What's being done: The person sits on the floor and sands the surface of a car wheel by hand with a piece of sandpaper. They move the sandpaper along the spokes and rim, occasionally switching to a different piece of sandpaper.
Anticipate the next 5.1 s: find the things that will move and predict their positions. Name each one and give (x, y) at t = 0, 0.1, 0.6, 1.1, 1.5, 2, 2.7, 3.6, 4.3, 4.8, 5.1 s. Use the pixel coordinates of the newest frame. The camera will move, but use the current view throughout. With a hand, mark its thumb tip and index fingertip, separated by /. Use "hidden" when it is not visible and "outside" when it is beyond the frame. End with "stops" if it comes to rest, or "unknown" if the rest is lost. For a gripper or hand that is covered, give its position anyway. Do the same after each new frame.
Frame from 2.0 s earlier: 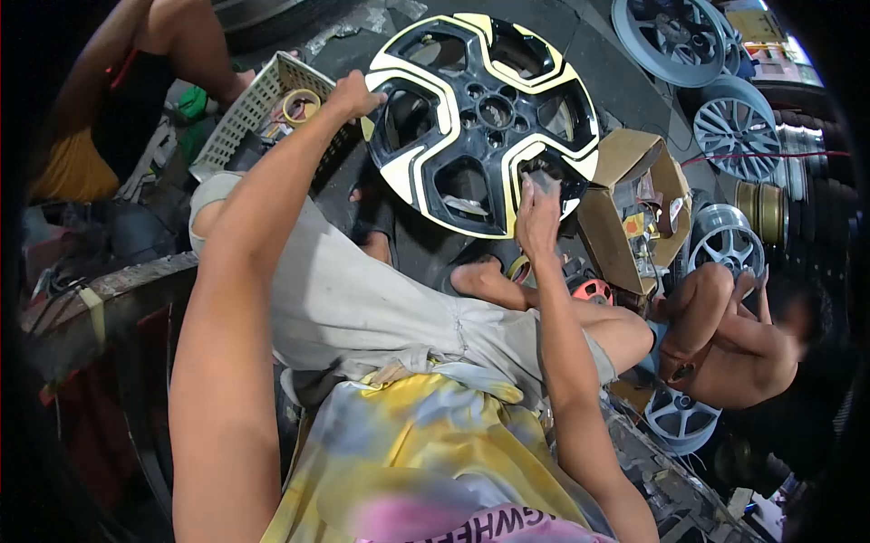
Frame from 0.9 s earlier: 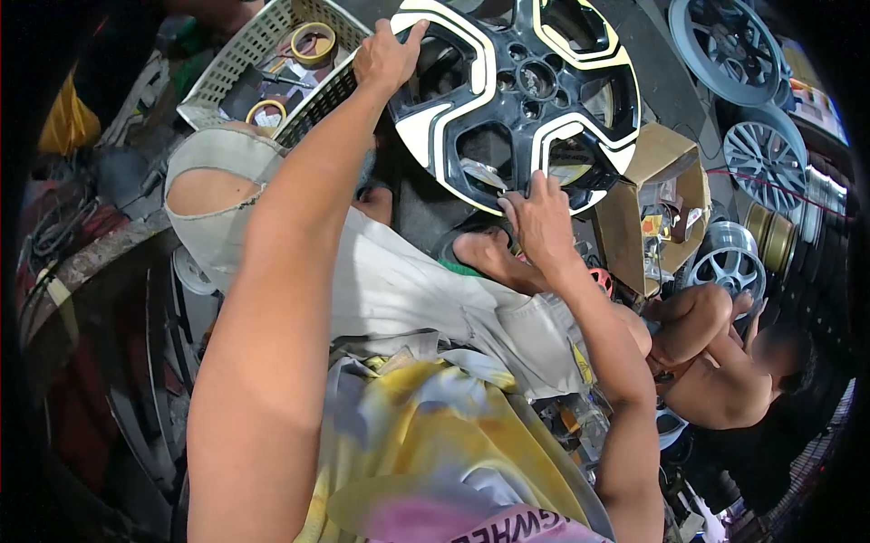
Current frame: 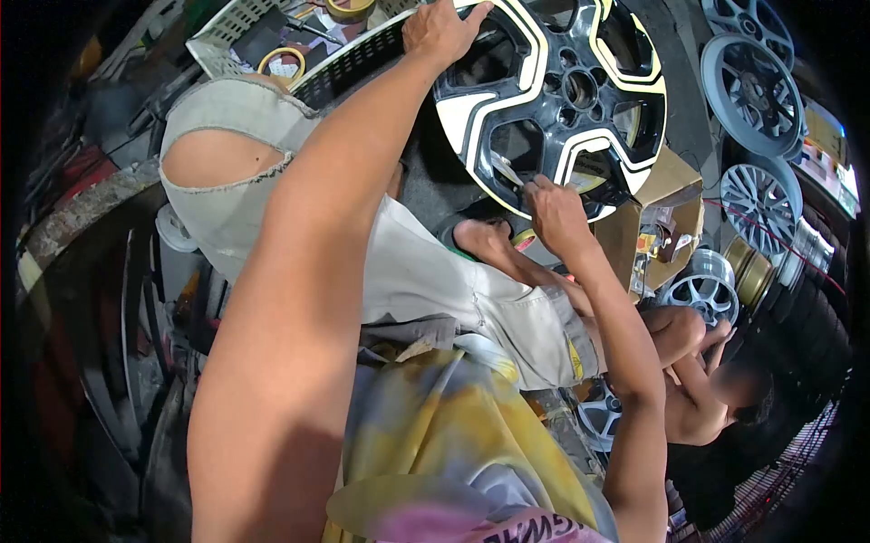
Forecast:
dark gray piece of sandpaper: (531, 191) (533, 196) (531, 184) (544, 216) (544, 216) (536, 189) (557, 160) (598, 262) (605, 272) (667, 298) (721, 346)
left hand: (488, 2)/outside (487, 2)/outside (490, 5)/outside (487, 5)/(446, 1) (485, 5)/outside (486, 4)/outside (492, 8)/(441, 3) (573, 121)/(556, 96) (484, 239)/(511, 192) (608, 292)/(609, 274) (693, 346)/(723, 347)
right hand: (540, 207)/(535, 202) (539, 205)/(532, 199) (532, 196)/(536, 196) (550, 241)/(541, 218) (548, 244)/(541, 207) (545, 232)/(538, 194) (561, 190)/(559, 159) (587, 268)/(602, 253) (604, 270)/(612, 259) (669, 304)/(665, 293) (736, 353)/(739, 319)

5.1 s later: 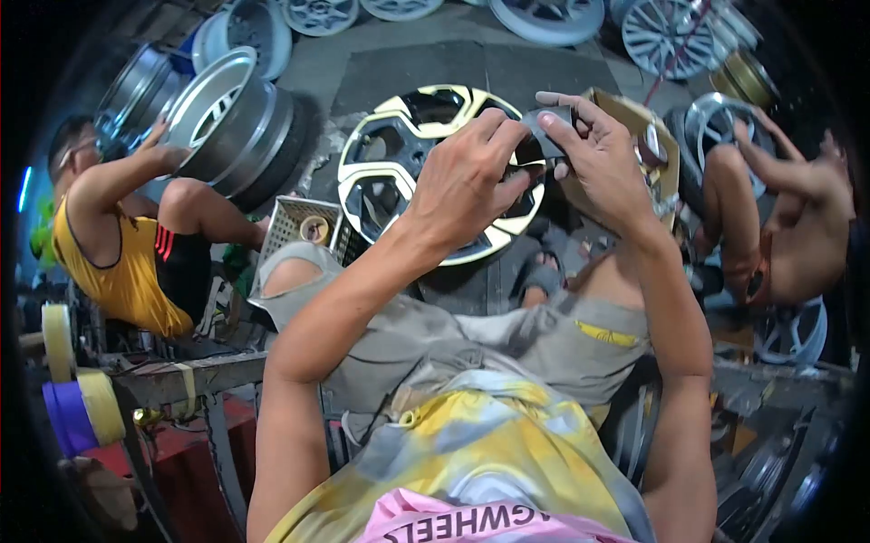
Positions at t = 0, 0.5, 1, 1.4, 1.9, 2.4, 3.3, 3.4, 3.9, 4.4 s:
dark gray piece of sandpaper: (544, 133) (437, 116) (445, 103) (452, 112) (468, 131) (475, 135) (479, 167) (478, 168) (475, 188) (475, 166)
left hand: (526, 168)/(524, 134) (432, 125)/(425, 144) (432, 99)/(432, 100) (437, 108)/(435, 116) (450, 127)/(449, 127) (464, 132)/(464, 124) (465, 162)/(463, 167) (463, 164)/(462, 169) (467, 166)/(464, 175) (454, 154)/(455, 160)
right hand: (545, 115)/(538, 106) (456, 119)/(460, 111) (454, 93)/(459, 97) (462, 98)/(460, 108) (474, 115)/(470, 124) (479, 129)/(481, 125) (492, 155)/(491, 156) (491, 156)/(491, 159) (483, 178)/(494, 186) (478, 169)/(472, 166)

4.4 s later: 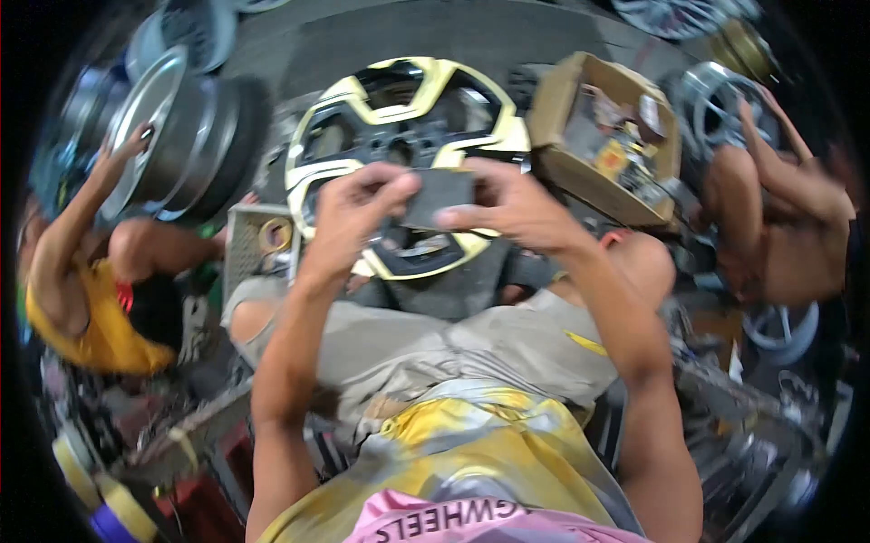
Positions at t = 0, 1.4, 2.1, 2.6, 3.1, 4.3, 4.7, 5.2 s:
dark gray piece of sandpaper: (439, 198) (387, 212) (384, 196) (380, 186) (394, 187) (395, 169) (383, 192) (385, 211)
left hand: (409, 185)/(413, 186) (262, 190)/(261, 179) (257, 216)/(256, 205) (258, 219)/(257, 206) (256, 219)/(258, 208) (258, 218)/(261, 214) (270, 211)/(270, 210) (245, 221)/(253, 213)
right hand: (442, 209)/(436, 196) (378, 213)/(388, 212) (370, 203)/(384, 208) (364, 196)/(382, 194) (381, 190)/(398, 192) (382, 180)/(399, 176) (371, 199)/(386, 195) (366, 198)/(382, 208)

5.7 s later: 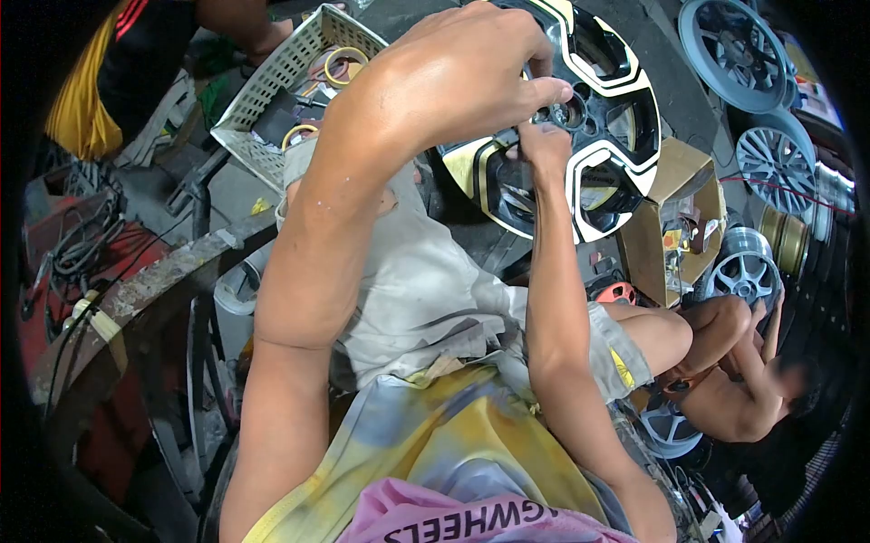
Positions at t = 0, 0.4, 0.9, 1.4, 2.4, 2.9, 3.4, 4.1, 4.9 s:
dark gray piece of sandpaper: (511, 140) (545, 126) (534, 122) (534, 100) (530, 126) (519, 132) (517, 125) (487, 148) (497, 142)
left hand: (579, 87)/(546, 75) (576, 85)/(537, 73) (561, 66)/(527, 63) (555, 51)/(520, 49) (441, 35)/(427, 63) stops
right hand: (515, 118)/(516, 140) (537, 113)/(539, 131) (528, 115)/(533, 115) (524, 102)/(532, 99) (528, 140)/(522, 127) (515, 143)/(514, 126) (517, 136)/(517, 124) (502, 161)/(490, 145) (508, 151)/(498, 138)

